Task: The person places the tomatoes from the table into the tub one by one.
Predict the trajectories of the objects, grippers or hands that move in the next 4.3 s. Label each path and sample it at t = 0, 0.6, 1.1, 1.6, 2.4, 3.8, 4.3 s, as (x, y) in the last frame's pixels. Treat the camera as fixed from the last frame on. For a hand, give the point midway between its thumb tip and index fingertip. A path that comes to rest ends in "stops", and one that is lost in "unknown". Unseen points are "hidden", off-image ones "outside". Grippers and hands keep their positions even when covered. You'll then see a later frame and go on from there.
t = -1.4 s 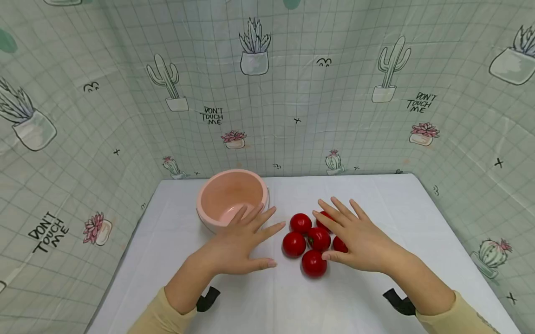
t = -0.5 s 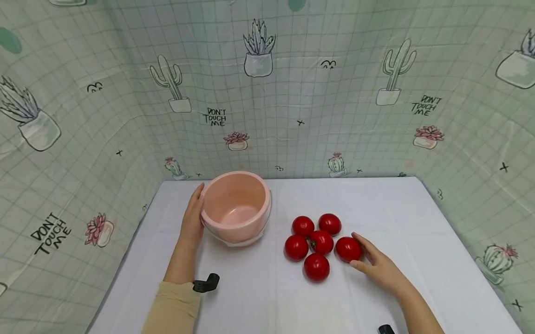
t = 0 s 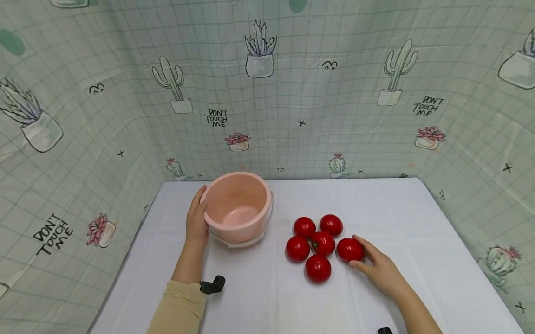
red tomato: (349, 250) (347, 226) (290, 191) (241, 191) (237, 212) (249, 220) (249, 220)
right hand: (352, 245) (350, 222) (294, 188) (244, 187) (237, 207) (326, 206) (336, 214)

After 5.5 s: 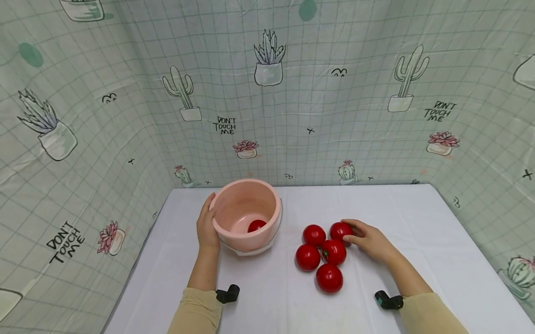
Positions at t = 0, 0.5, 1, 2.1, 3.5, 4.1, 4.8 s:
red tomato: (341, 233) (340, 223) (335, 205) (286, 184) (243, 208) (243, 224) (236, 225)
right hand: (344, 227) (343, 217) (338, 200) (290, 178) (242, 203) (242, 212) (243, 208)

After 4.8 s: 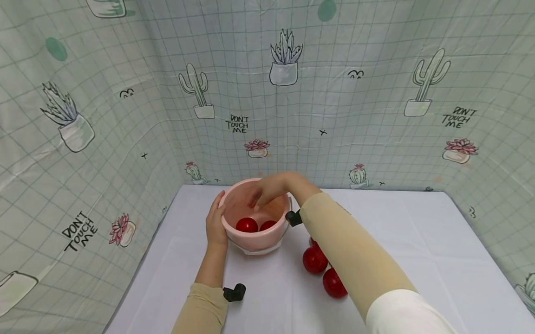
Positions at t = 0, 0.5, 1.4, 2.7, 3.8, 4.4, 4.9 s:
red tomato with green stem: (343, 256) (343, 256) (343, 256) (343, 255) (344, 237) (337, 214) (323, 196)
right hand: (254, 206) (274, 192) (336, 214) (340, 247) (341, 230) (336, 208) (322, 190)

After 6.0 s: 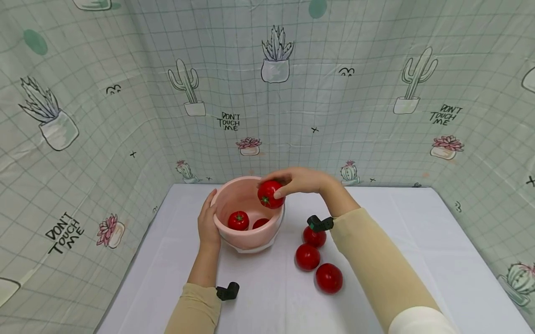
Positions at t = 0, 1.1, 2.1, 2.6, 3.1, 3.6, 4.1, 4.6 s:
red tomato with green stem: (271, 194) (242, 208) (240, 218) stops
right hand: (268, 190) (236, 205) (235, 212) (248, 202) (292, 192) (321, 211) (319, 227) (318, 230)

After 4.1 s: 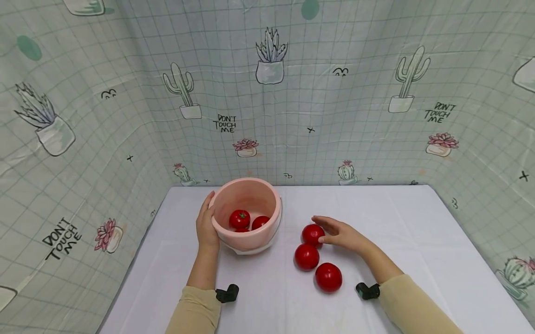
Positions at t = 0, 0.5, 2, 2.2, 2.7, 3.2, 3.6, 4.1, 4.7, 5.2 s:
red tomato: (313, 235) (313, 235) (316, 217) (315, 210) (308, 192) (294, 185) (286, 187) (274, 187) (247, 195) (235, 208)
right hand: (317, 226) (316, 229) (319, 213) (318, 207) (311, 189) (298, 182) (290, 182) (276, 181) (247, 189) (234, 204)

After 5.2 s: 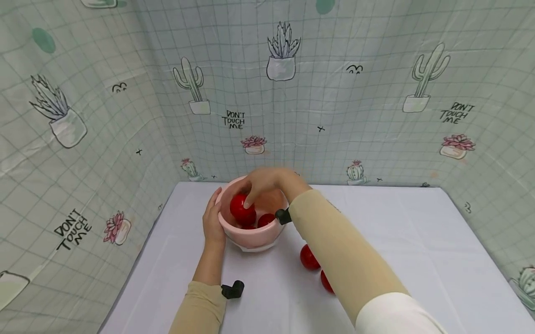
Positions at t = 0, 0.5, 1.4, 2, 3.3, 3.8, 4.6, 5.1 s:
red tomato: (242, 206) (246, 219) (252, 217) stops
red tomato: (327, 282) (327, 282) (327, 282) (327, 282) (327, 282) (339, 283) (337, 264) (327, 235)
right hand: (242, 202) (242, 212) (258, 199) (314, 204) (340, 273) (339, 273) (339, 253) (332, 225)

